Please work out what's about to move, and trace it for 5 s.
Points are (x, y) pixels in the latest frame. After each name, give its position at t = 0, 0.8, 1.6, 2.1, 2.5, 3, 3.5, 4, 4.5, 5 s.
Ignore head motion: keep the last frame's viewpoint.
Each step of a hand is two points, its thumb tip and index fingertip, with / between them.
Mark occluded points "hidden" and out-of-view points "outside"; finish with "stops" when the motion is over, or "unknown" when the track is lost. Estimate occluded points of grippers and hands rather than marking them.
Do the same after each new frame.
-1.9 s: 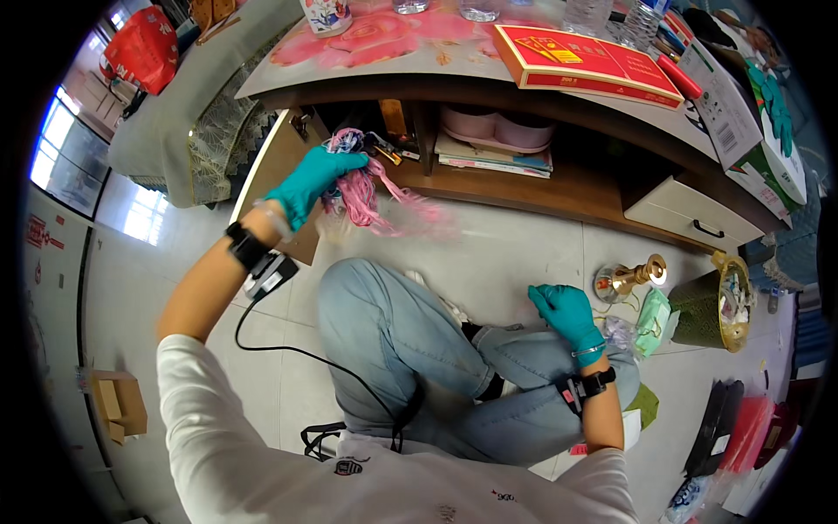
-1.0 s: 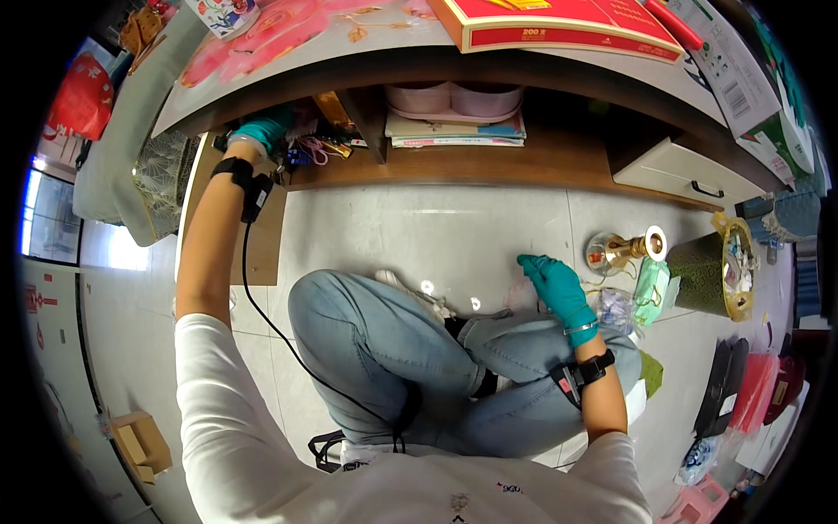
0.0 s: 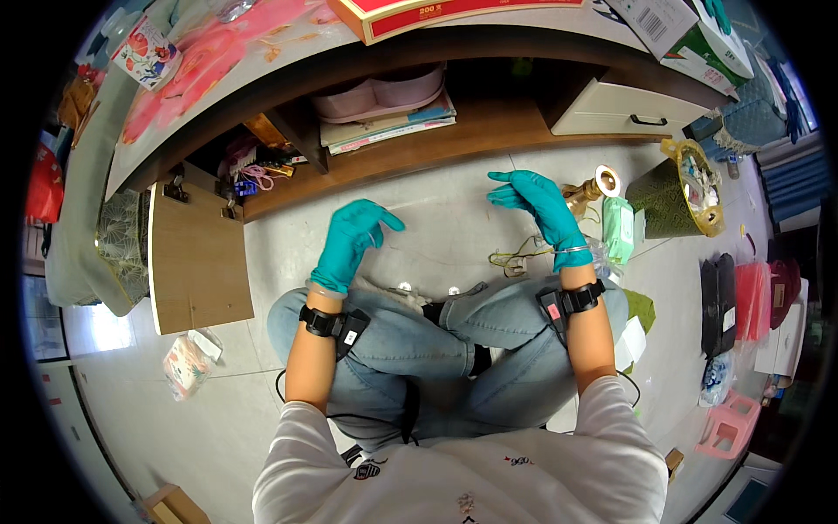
yellow-green embroidery thread: (516, 257) (516, 257) (481, 228) (449, 235) (451, 233) (455, 214) (434, 234) (450, 245) (442, 242) (451, 241)
small white thread bobbin: (515, 267) (515, 267) (490, 261) (475, 257) (448, 248) (451, 229) (406, 201) (447, 231) (437, 223) (458, 229)
small tangle of pink thread: hidden hidden hidden hidden hidden hidden (419, 246) (427, 250) (435, 254) (435, 250)
left hand: (375, 213)/(381, 221) (334, 205)/(336, 200) (427, 243)/(407, 184) (460, 263)/(462, 238) (436, 228)/(454, 233) (432, 225)/(441, 206) (404, 211)/(400, 180) (442, 249)/(447, 208) (436, 241)/(441, 201) (435, 234)/(444, 204)
right hand: (522, 176)/(498, 178) (528, 228)/(529, 223) (485, 195)/(476, 201) (463, 196)/(448, 191) (489, 204)/(484, 203) (527, 193)/(527, 175) (581, 181)/(572, 169) (477, 228)/(459, 213) (465, 238)/(454, 220) (469, 232)/(467, 223)

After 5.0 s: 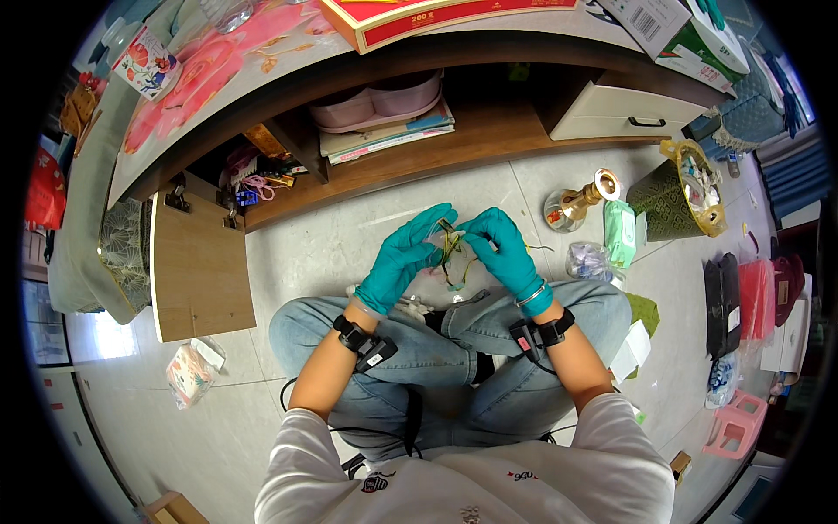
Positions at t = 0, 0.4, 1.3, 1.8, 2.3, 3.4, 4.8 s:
yellow-green embroidery thread: (450, 249) (440, 238) (452, 242) (469, 242) (513, 204) (630, 118) (457, 218)
small white thread bobbin: (456, 236) (462, 231) (474, 222) (492, 217) (575, 150) hidden (433, 232)
left hand: (435, 241)/(443, 211) (405, 223)/(406, 206) (420, 230)/(424, 205) (453, 259)/(459, 245) (455, 256)/(466, 249) (435, 252)/(418, 204) (444, 245)/(449, 218)
right hand: (469, 240)/(467, 230) (475, 232)/(472, 234) (486, 226)/(481, 225) (499, 217)/(485, 215) (576, 166)/(550, 160) unknown

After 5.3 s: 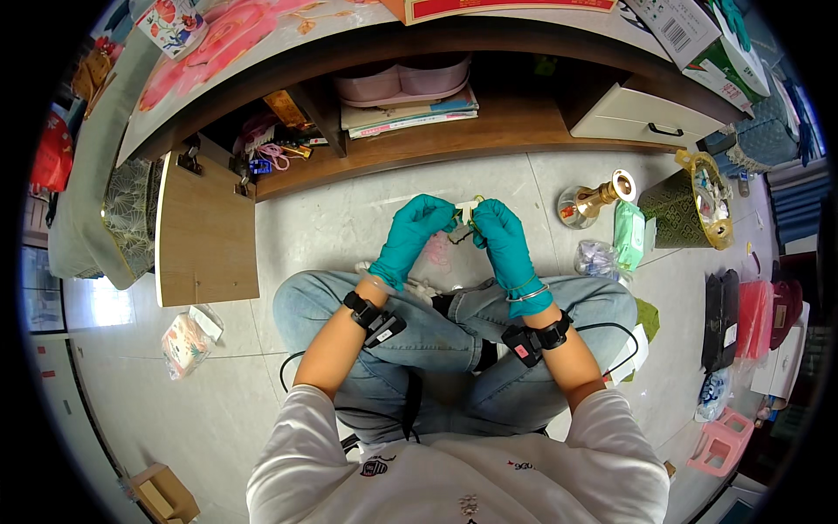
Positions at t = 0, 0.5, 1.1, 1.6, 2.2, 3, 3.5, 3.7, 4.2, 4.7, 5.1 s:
yellow-green embroidery thread: (469, 223) (469, 215) (460, 219) (462, 224) (429, 216) (447, 214) (478, 214) (457, 218) stops
small white thread bobbin: (465, 210) (454, 214) (447, 214) (458, 219) (375, 174) (397, 177) (451, 217) (433, 204) (417, 194) hidden hidden
left hand: (444, 213)/(449, 208) (446, 220)/(449, 209) (432, 210)/(436, 209) (446, 217)/(446, 211) (359, 178)/(368, 167) (383, 181)/(387, 176) (435, 211)/(444, 199) (421, 202)/(432, 192) (406, 195)/(414, 187) (443, 218)/(447, 193) (438, 217)/(444, 213)
right hand: (478, 215)/(475, 217) (467, 222)/(465, 225) (474, 218)/(464, 219) (476, 217)/(462, 213) (489, 213)/(478, 210) (554, 213)/(574, 184) (445, 235)/(441, 208) (458, 230)/(447, 229) (464, 231)/(454, 230) (467, 227)/(458, 224) (460, 233)/(450, 230)

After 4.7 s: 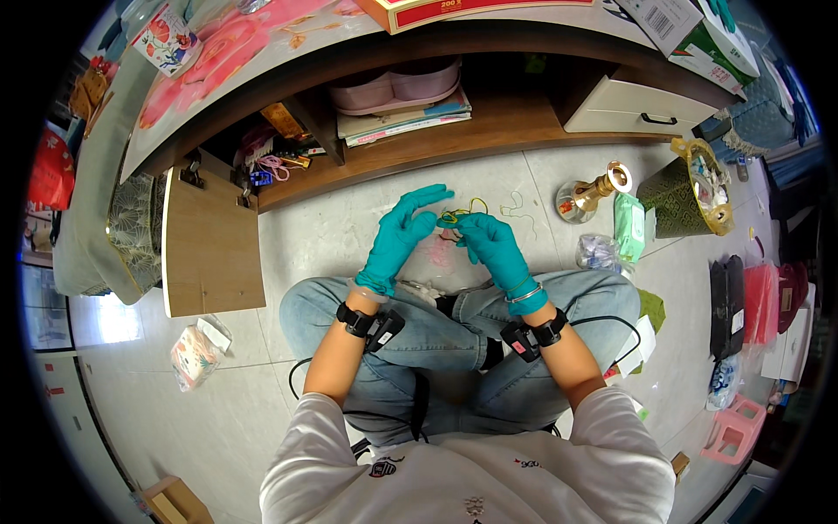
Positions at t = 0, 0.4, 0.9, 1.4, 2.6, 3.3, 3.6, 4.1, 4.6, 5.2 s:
left hand: (440, 219)/(442, 195) (435, 218)/(441, 215) (432, 213)/(440, 209) (441, 225)/(442, 217) (438, 221)/(440, 213) (437, 212)/(446, 186) (462, 240)/(467, 228) (443, 225)/(447, 233) (435, 220)/(440, 224) (309, 248)/(316, 238)
right hand: (464, 227)/(456, 225) (458, 233)/(449, 231) (454, 236)/(447, 230) (453, 234)/(450, 233) (465, 232)/(454, 223) (472, 230)/(460, 224) (475, 225)/(464, 221) (480, 223)/(469, 224) (483, 238)/(471, 244) (617, 192)/(595, 182)

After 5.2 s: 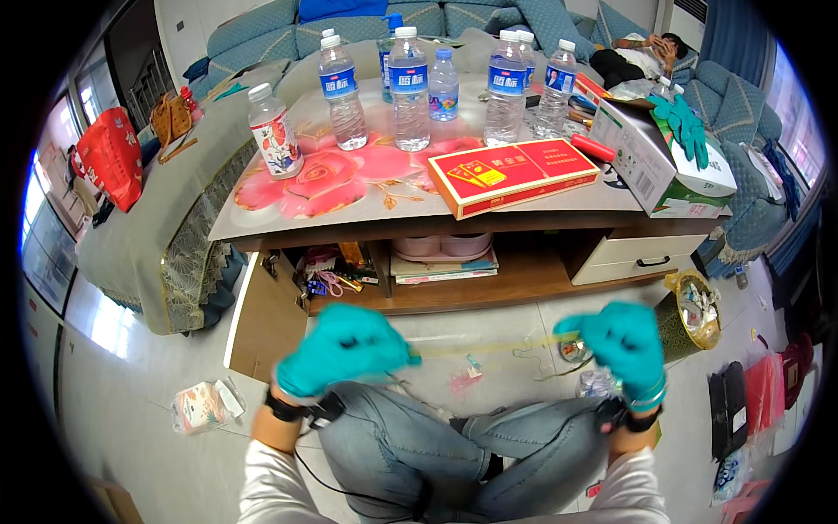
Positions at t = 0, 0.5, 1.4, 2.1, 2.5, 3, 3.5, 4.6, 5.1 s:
yellow-green embroidery thread: (484, 348) (401, 15) hidden (415, 238) (415, 238) (415, 238) (415, 238) (399, 206) (393, 232)
clear water bottle with blue label and white cap: (409, 92) (409, 92) (409, 92) (409, 92) (409, 92) (409, 92) (406, 90) (540, 301) (503, 267)
left hand: (398, 351)/(399, 346) (338, 17)/(345, 26) (388, 140)/(379, 142) (366, 254)/(375, 240) (334, 231)/(360, 231) (436, 381)/(463, 369) (422, 367)/(436, 358) (420, 251)/(419, 245) (416, 285)/(429, 301)
right hand: (582, 331)/(570, 327) (447, 3)/(453, 12) (444, 132)/(442, 126) (495, 220)/(490, 209) (486, 145)/(494, 144) (384, 85)/(429, 49) (393, 70)/(427, 51) (529, 295)/(554, 276) (491, 262)/(516, 239)

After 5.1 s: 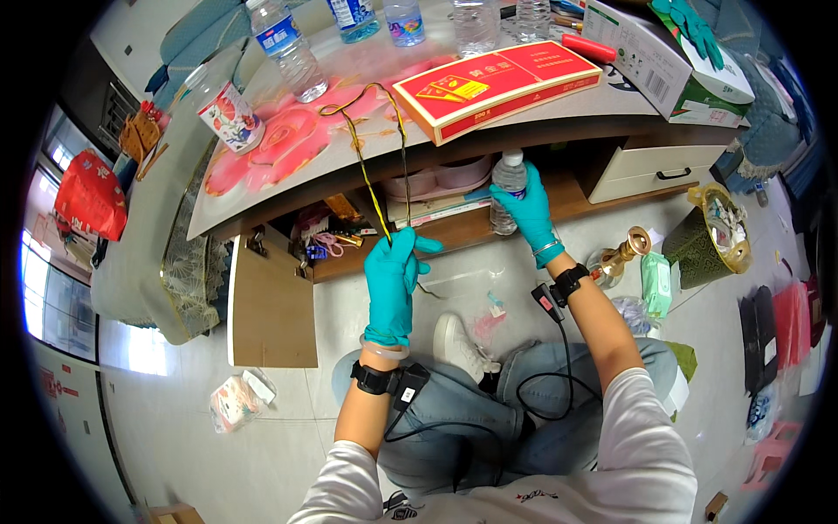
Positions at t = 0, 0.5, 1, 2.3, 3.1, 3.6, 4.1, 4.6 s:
yellow-green embroidery thread: (371, 177) (373, 204) (448, 380) (417, 173) (451, 248) (477, 262) (498, 277) (503, 288)
left hand: (406, 232)/(425, 246) (432, 293)/(442, 299) (293, 370)/(322, 344) (233, 260)/(227, 232) (343, 324)/(350, 314) (448, 370)/(470, 381) (521, 337)/(535, 328) (519, 351)/(533, 360)
right hand: (493, 189)/(518, 159) (441, 283)/(418, 271) (647, 285)/(629, 277) (592, 150)/(593, 152) (582, 233)/(573, 241) (575, 302)/(554, 305) (577, 316)/(554, 311) (588, 320)/(559, 310)

